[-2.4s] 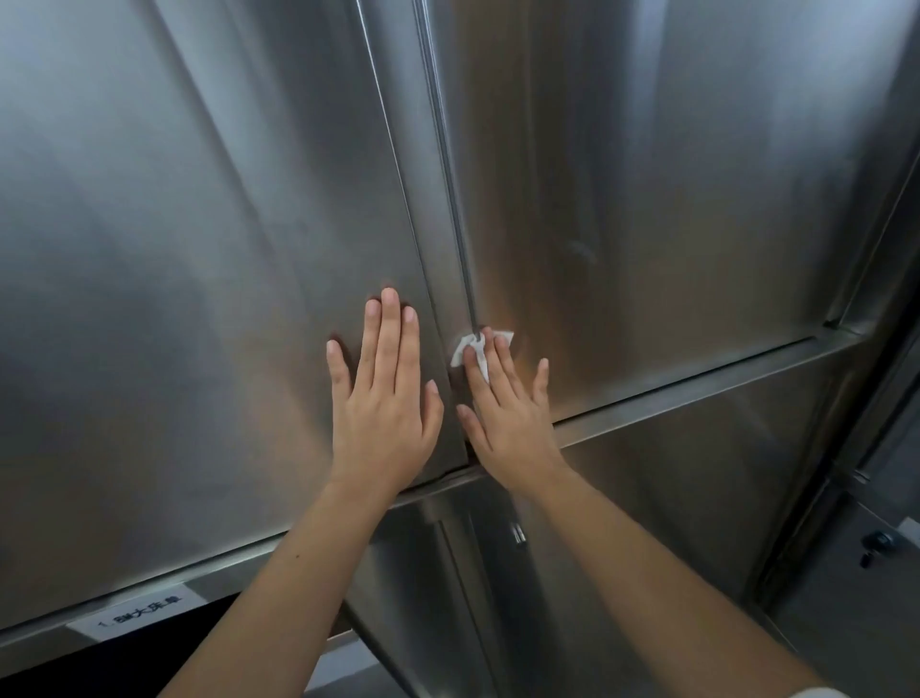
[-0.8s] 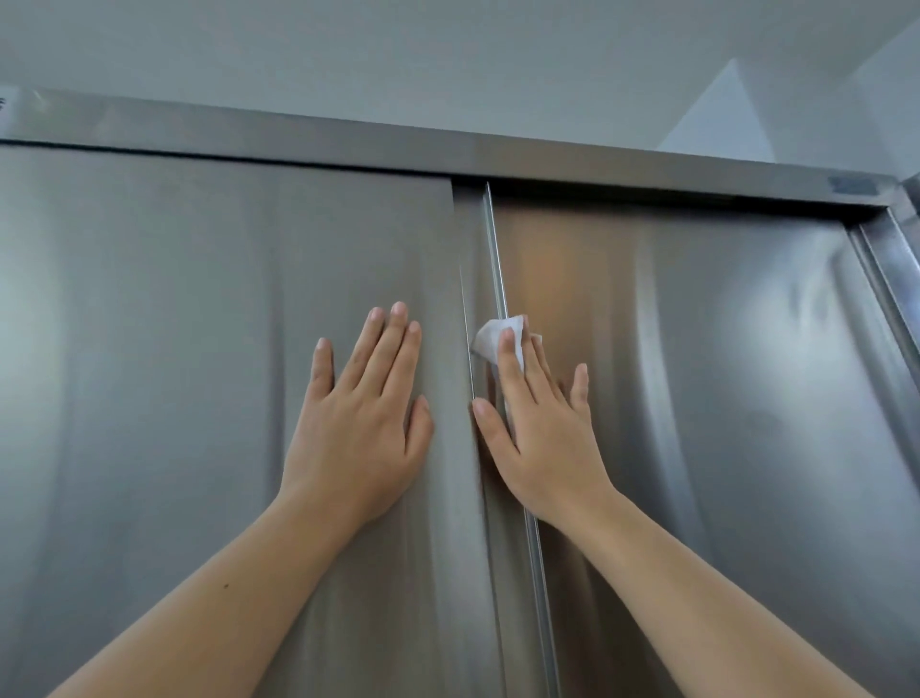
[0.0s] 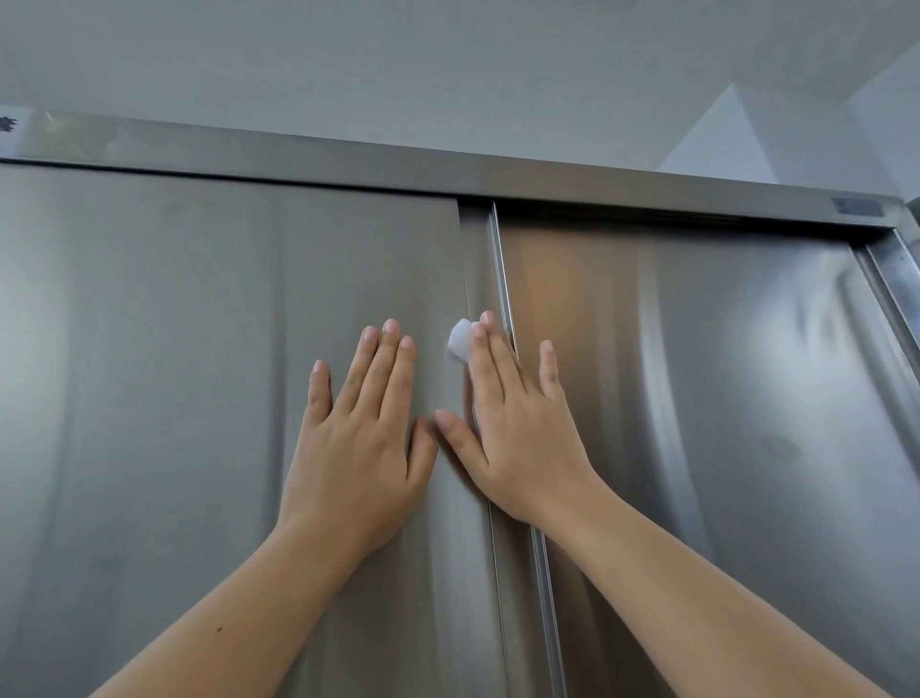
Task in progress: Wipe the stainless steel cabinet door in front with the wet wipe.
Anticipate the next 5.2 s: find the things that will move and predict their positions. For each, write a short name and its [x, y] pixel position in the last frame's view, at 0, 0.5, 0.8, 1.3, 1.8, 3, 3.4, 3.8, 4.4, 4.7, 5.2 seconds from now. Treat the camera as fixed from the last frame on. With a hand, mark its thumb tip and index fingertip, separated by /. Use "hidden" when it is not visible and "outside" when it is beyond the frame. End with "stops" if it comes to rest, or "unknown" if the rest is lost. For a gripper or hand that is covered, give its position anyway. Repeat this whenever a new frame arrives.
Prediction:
white wet wipe: [469, 340] [472, 348] [471, 305] [450, 243] [442, 229] [442, 245] [444, 234] [443, 239] [454, 310] [461, 380] [476, 526]
left hand: [420, 410]/[394, 346] [409, 413]/[395, 347] [407, 410]/[394, 345] [400, 393]/[388, 334] [404, 396]/[390, 339] [404, 403]/[390, 344] [405, 402]/[392, 345] [405, 403]/[389, 343] [403, 501]/[391, 418] [417, 583]/[406, 486] outside/[396, 594]
right hand: [436, 403]/[476, 317] [431, 425]/[466, 339] [434, 370]/[460, 283] [418, 286]/[424, 227] [413, 271]/[420, 211] [411, 302]/[439, 221] [413, 292]/[446, 214] [412, 297]/[443, 217] [416, 375]/[451, 286] [426, 452]/[455, 354] [444, 613]/[471, 509]

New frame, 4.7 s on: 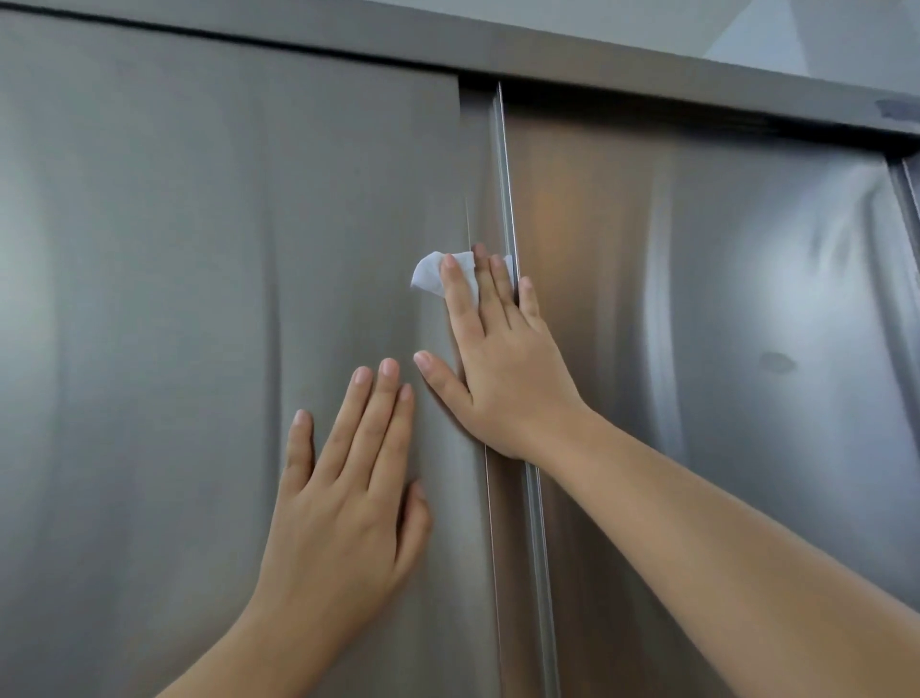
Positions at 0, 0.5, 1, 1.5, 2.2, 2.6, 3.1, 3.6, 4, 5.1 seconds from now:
white wet wipe: [456, 275] [467, 422] [467, 442] [473, 540] [479, 650] outside outside outside outside outside
left hand: [407, 471]/[396, 382] [400, 577]/[386, 482] [394, 623]/[385, 526] [390, 682]/[379, 576] outside outside outside outside outside outside
right hand: [417, 348]/[450, 249] [433, 501]/[463, 406] [428, 523]/[461, 424] [436, 621]/[469, 515] outside/[482, 615] outside outside outside outside outside

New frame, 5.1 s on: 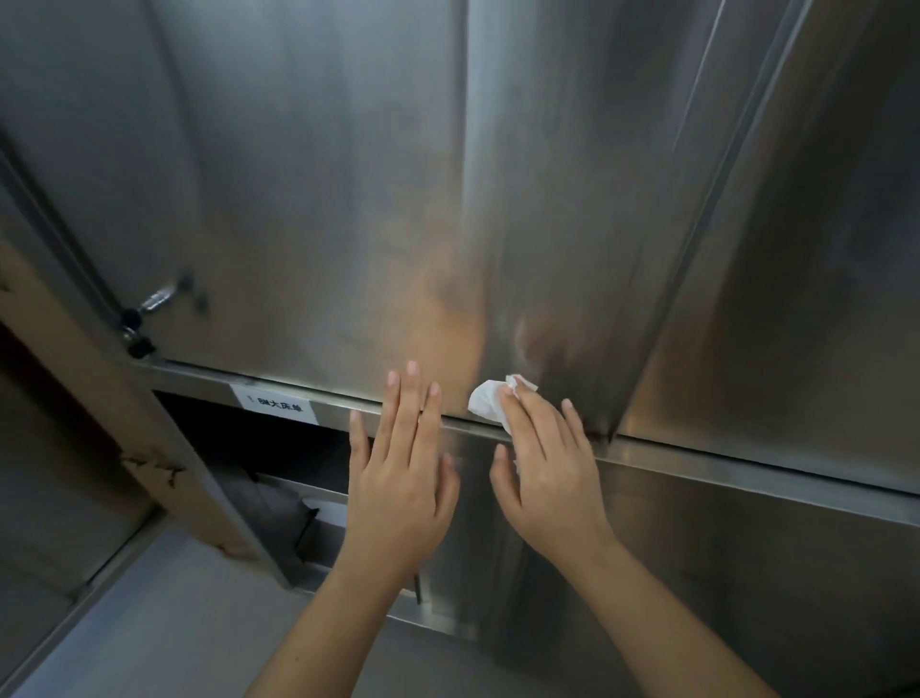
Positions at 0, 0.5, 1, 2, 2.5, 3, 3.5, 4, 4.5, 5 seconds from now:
white wet wipe: [497, 400] [220, 396] [94, 353] outside outside outside outside hidden hidden hidden
left hand: [435, 446]/[425, 383] [140, 459]/[146, 406] [27, 412]/[41, 366] outside outside outside outside outside outside outside
right hand: [511, 440]/[506, 388] [229, 436]/[241, 389] [99, 387]/[117, 342] outside outside outside outside unknown

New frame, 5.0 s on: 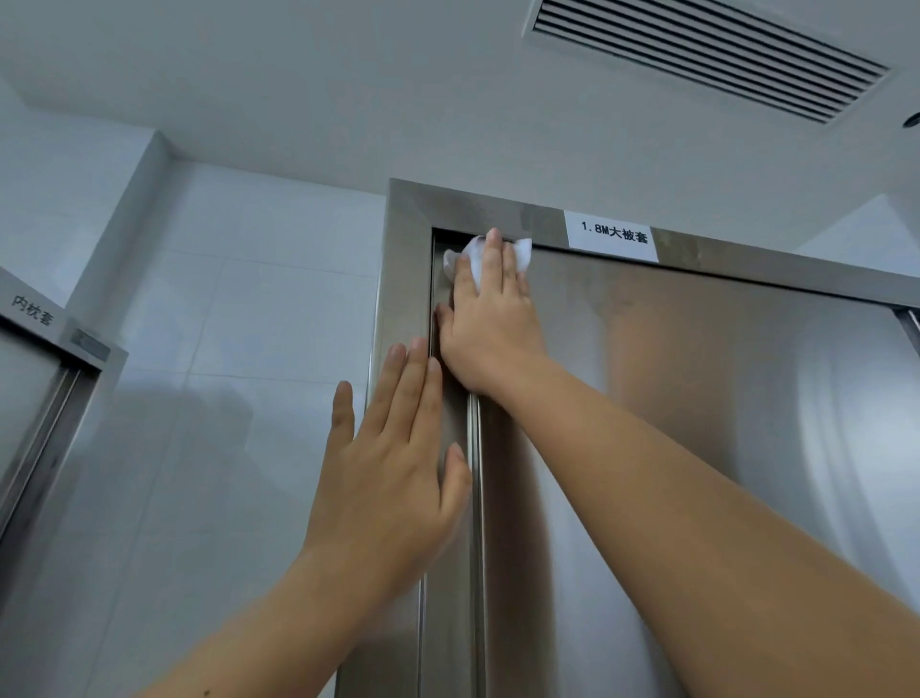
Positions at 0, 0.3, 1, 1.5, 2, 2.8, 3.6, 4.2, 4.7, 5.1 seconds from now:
white wet wipe: [487, 259] [489, 284] [486, 257] [490, 318] [494, 403] [499, 526] [506, 667] outside outside outside
left hand: [447, 441]/[424, 369] [449, 440]/[426, 365] [445, 443]/[424, 370] [439, 496]/[419, 413] [432, 603]/[415, 494] outside/[402, 639] outside outside outside outside
right hand: [446, 295]/[470, 238] [444, 324]/[468, 266] [443, 300]/[466, 241] [446, 371]/[467, 301] [450, 467]/[471, 378] [432, 616]/[471, 512] outside/[477, 652] outside outside outside

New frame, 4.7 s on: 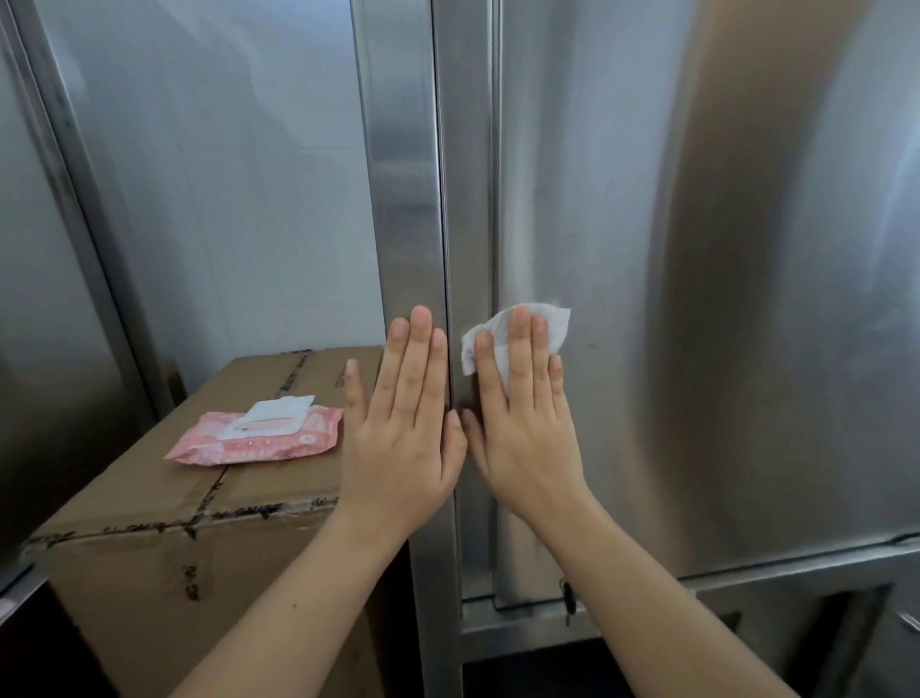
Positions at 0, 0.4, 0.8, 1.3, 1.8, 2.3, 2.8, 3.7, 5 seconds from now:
white wet wipe: [515, 337] [517, 332] [516, 334] [513, 459] [508, 539] [507, 572] [504, 581] [511, 380] outside
left hand: [446, 397]/[425, 322] [445, 415]/[426, 341] [442, 433]/[424, 364] [445, 498]/[435, 433] [442, 516]/[434, 456] [439, 518]/[432, 456] [441, 519]/[434, 456] [418, 374]/[406, 293] outside
right hand: [471, 395]/[491, 327] [465, 393]/[493, 325] [471, 387]/[497, 323] [465, 498]/[496, 441] [470, 586]/[494, 524] [472, 617]/[494, 554] [469, 635]/[496, 564] [452, 433]/[491, 367] outside

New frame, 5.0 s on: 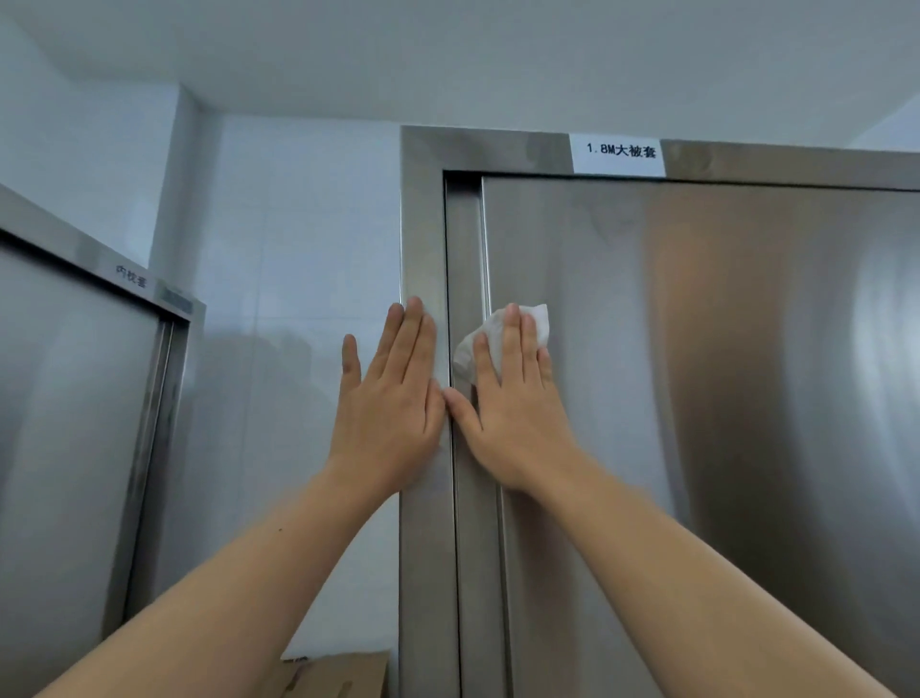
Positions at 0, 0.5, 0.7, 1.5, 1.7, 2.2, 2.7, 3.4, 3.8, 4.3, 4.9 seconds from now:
white wet wipe: [502, 338] [498, 248] [486, 248] [462, 204] [446, 197] [446, 192] [446, 211] [444, 209] [445, 226] [449, 303] [450, 396]
left hand: [433, 376]/[424, 308] [431, 325]/[430, 257] [429, 327]/[428, 256] [418, 328]/[404, 270] [418, 330]/[406, 278] [416, 337]/[404, 284] [416, 341]/[407, 287] [421, 375]/[407, 313] [414, 410]/[405, 344] [419, 478]/[405, 405] [418, 581]/[401, 497]
right hand: [444, 381]/[482, 315] [448, 296]/[476, 233] [452, 290]/[490, 217] [411, 249]/[454, 188] [400, 235]/[434, 173] [398, 234]/[426, 171] [404, 253]/[424, 189] [407, 254]/[426, 190] [405, 269]/[426, 203] [406, 350]/[427, 277] [406, 452]/[433, 376]

